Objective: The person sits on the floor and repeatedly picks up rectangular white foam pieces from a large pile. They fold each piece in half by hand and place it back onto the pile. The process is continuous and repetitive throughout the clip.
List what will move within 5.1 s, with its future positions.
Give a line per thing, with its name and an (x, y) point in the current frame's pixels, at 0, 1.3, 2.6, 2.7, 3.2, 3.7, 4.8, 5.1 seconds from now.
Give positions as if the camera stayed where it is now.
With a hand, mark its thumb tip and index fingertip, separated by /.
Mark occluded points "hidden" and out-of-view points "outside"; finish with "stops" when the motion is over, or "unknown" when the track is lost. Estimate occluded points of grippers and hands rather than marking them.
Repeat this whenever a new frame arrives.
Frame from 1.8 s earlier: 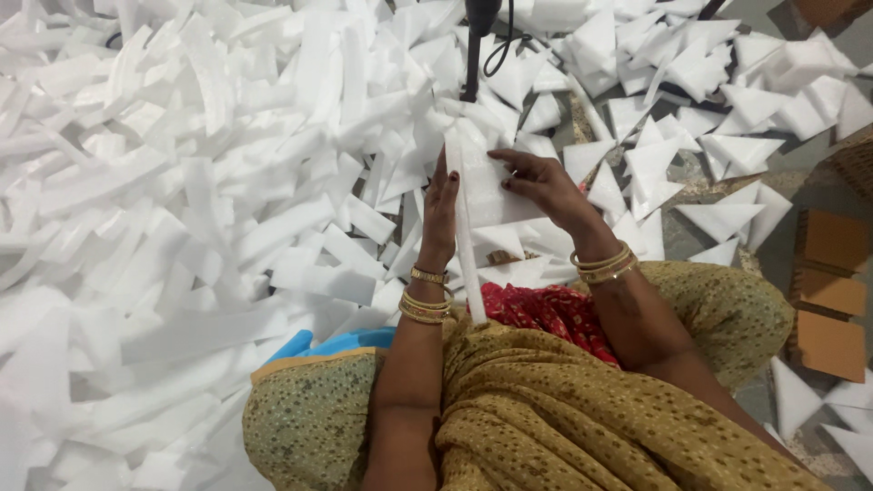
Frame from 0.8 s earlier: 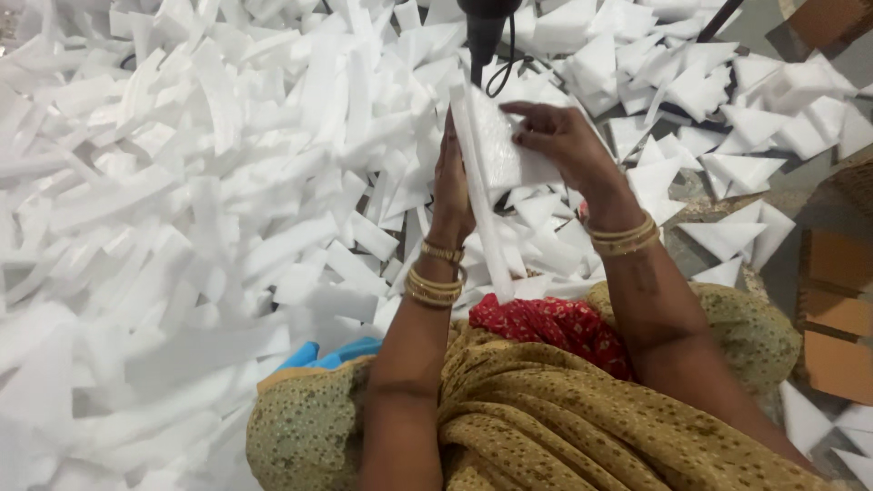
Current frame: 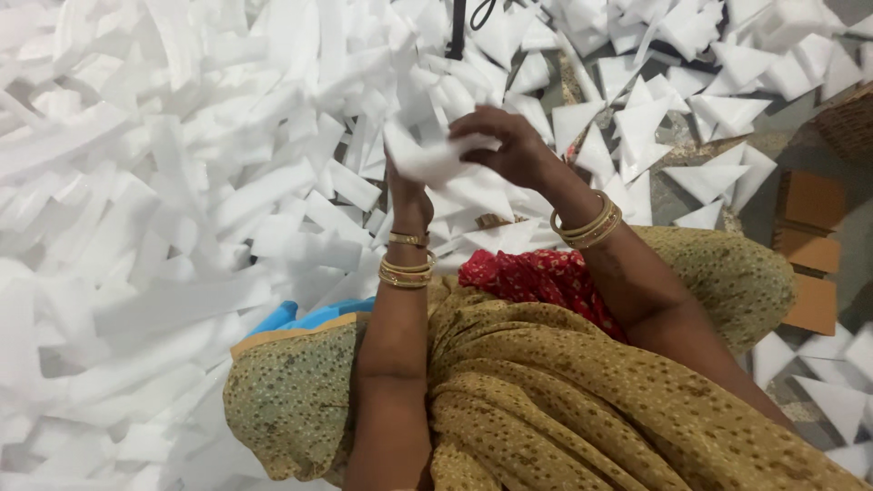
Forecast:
white foam strip: (405, 151) (402, 172) (429, 173) (434, 159) (452, 89) (444, 163) hidden hidden
white foam triangle: (449, 158) (448, 202) (468, 206) (473, 194) (496, 129) (483, 195) hidden hidden
white foam triangle: hidden hidden (466, 139) (468, 126) (490, 48) (471, 122) hidden hidden
left hand: (406, 138)/(393, 114) (392, 140)/(387, 120) (421, 128)/(415, 100) (419, 114)/(418, 89) (441, 30)/outside (422, 114)/(422, 79) outside (299, 159)/(281, 150)
right hand: (461, 157)/(450, 134) (502, 171)/(503, 151) (480, 132)/(463, 102) (481, 118)/(465, 90) (513, 33)/outside (485, 109)/(467, 79) (477, 170)/(481, 154) (483, 233)/(491, 186)

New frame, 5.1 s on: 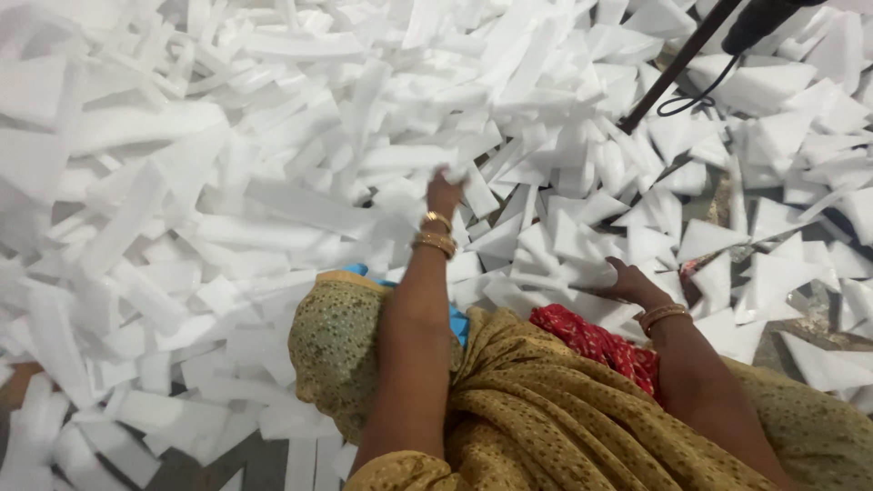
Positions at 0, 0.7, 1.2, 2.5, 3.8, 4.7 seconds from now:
white foam strip: hidden (444, 217) (442, 221) (532, 229) (529, 231) (536, 236)
white foam triangle: hidden hidden hidden (575, 197) (575, 218) (583, 213)
left hand: (468, 157)/(454, 145) (443, 244)/(435, 234) (433, 233)/(428, 224) (529, 162)/(545, 145) (540, 160)/(551, 155) (546, 158)/(554, 152)
right hand: (583, 291)/(607, 256) (589, 283)/(604, 251) (600, 253)/(599, 235) (580, 206)/(597, 175) (598, 221)/(586, 217) (597, 215)/(591, 177)

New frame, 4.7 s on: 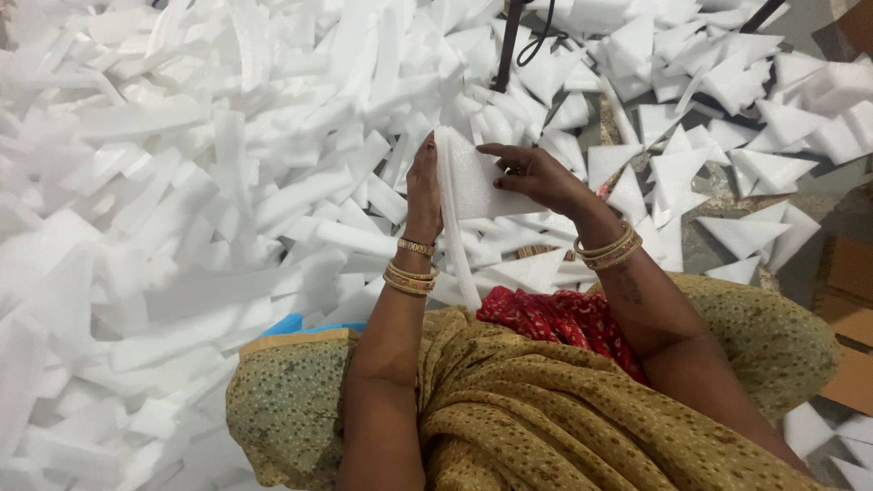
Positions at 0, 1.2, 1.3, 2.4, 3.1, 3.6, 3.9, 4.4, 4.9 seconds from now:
white foam strip: (453, 221) (518, 130) (519, 144) (451, 183) (402, 209) (413, 213) (412, 215) (446, 221) (455, 219)
white foam triangle: (484, 187) (555, 86) (558, 101) (484, 160) (449, 213) (458, 231) (454, 230) (484, 223) (483, 241)
white foam triangle: hidden hidden hidden hidden hidden hidden hidden (464, 156) (485, 183)
left hand: (429, 145)/(439, 133) (495, 23)/(521, 28) (496, 39)/(523, 39) (428, 138)/(429, 113) (368, 156)/(371, 141) (383, 158)/(388, 139) (388, 158)/(388, 143) (423, 154)/(409, 129) (441, 159)/(433, 133)
right hand: (497, 185)/(479, 149) (568, 76)/(555, 42) (570, 92)/(558, 56) (502, 172)/(490, 135) (481, 216)/(479, 201) (487, 241)/(485, 214) (503, 191)/(498, 177) (504, 157)/(498, 139) (497, 173)/(481, 146)

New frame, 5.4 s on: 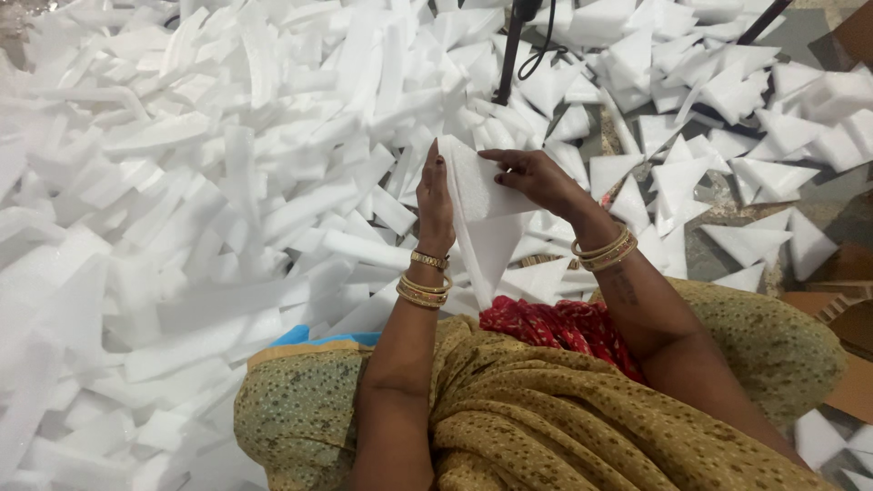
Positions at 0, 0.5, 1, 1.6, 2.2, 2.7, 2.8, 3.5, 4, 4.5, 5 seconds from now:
white foam strip: (461, 225) (487, 188) (508, 145) (492, 217) (475, 212) hidden hidden hidden hidden hidden hidden
white foam triangle: (495, 244) (526, 215) (549, 170) (529, 238) (506, 233) hidden hidden hidden hidden hidden hidden
white foam triangle: (486, 188) (517, 152) (551, 94) (516, 172) (510, 173) hidden hidden hidden hidden hidden hidden
white foam strip: hidden hidden hidden hidden hidden hidden hidden hidden (358, 256) (443, 211) (454, 209)
wide white foam strip: hidden hidden hidden hidden hidden hidden hidden hidden hidden (527, 203) (518, 171)
left hand: (440, 161)/(438, 141) (468, 122)/(478, 106) (497, 57)/(515, 43) (469, 142)/(470, 116) (458, 171)/(449, 131) (313, 176)/(290, 158) (184, 188)/(161, 192) (431, 248)/(407, 225) (402, 260)/(400, 251) (452, 200)/(426, 174) (449, 175)/(428, 155)
right hand: (498, 179)/(481, 155) (531, 146)/(516, 124) (569, 81)/(554, 56) (529, 157)/(513, 132) (516, 160)/(504, 136) (542, 169)/(537, 165) (553, 183)/(550, 177) (549, 266)/(553, 229) (552, 249)/(572, 213) (537, 236)/(553, 213) (533, 182)/(534, 188)

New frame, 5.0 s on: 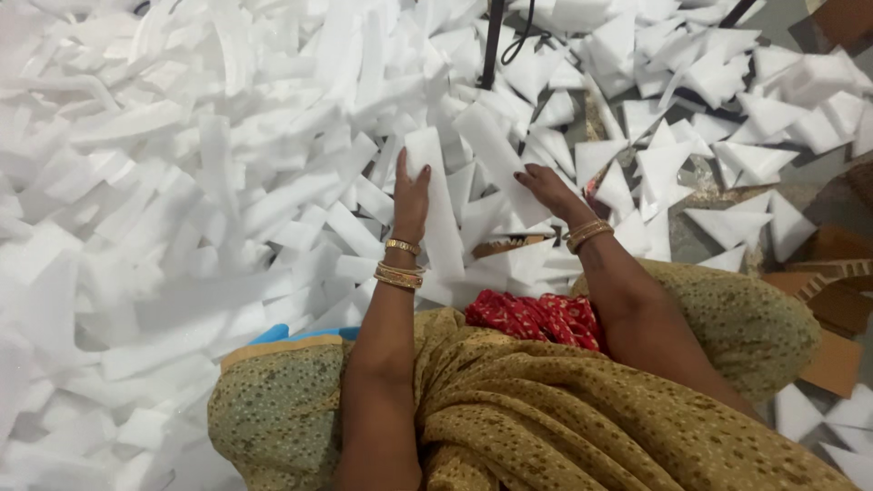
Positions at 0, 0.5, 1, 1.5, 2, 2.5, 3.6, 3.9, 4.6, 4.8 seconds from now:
white foam strip: (435, 205) (430, 206) (425, 207) (446, 198) (451, 209) (455, 209) (505, 106) (506, 179) (484, 211) (461, 198)
wide white foam strip: (501, 164) (462, 167) (462, 167) hidden hidden hidden hidden hidden hidden hidden
white foam triangle: hidden hidden hidden (481, 174) (484, 173) (485, 171) (537, 67) (535, 141) (509, 170) (486, 165)
left hand: (429, 170)/(407, 149) (433, 170)/(402, 152) (415, 167)/(418, 158) (438, 156)/(422, 126) (448, 163)/(433, 124) (457, 170)/(434, 127) (478, 34)/(488, 1) (482, 114)/(485, 84) (463, 159)/(459, 126) (444, 162)/(436, 136)
right hand: (516, 175)/(518, 181) (512, 178)/(512, 167) (498, 180)/(500, 167) (480, 146)/(469, 123) (478, 148)/(464, 125) (478, 148)/(463, 121) (533, 25)/outside (528, 107)/(518, 84) (498, 141)/(483, 123) (490, 147)/(478, 122)

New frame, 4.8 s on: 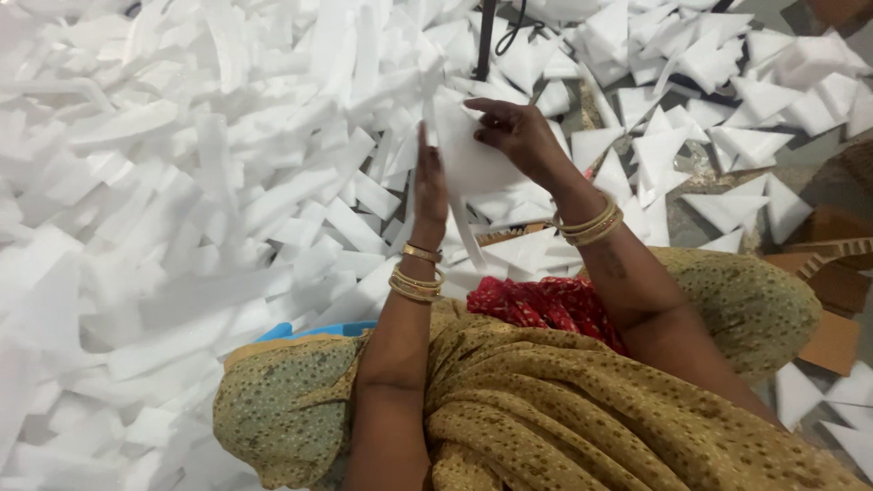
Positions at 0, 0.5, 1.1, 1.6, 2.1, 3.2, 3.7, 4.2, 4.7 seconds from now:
white foam strip: (450, 191) (415, 211) (412, 207) (429, 211) (436, 211) (433, 202) (439, 204) (454, 190) (481, 113)
white foam triangle: (475, 157) (447, 196) (452, 214) (457, 214) (457, 215) (465, 221) (471, 218) (490, 212) (522, 133)
white foam triangle: hidden hidden (489, 159) (465, 126) (428, 148) (460, 163) (464, 160) (483, 151) (513, 64)
left hand: (433, 155)/(424, 129) (409, 180)/(397, 157) (408, 176)/(403, 160) (419, 174)/(400, 158) (416, 168)/(404, 142) (429, 169)/(412, 136) (438, 170)/(422, 137) (450, 157)/(438, 124) (466, 60)/(467, 30)
right hand: (478, 138)/(466, 113) (472, 177)/(465, 166) (491, 190)/(493, 167) (489, 135)/(497, 105) (441, 177)/(441, 152) (466, 157)/(453, 127) (469, 155)/(458, 125) (488, 141)/(477, 115) (520, 49)/(507, 24)

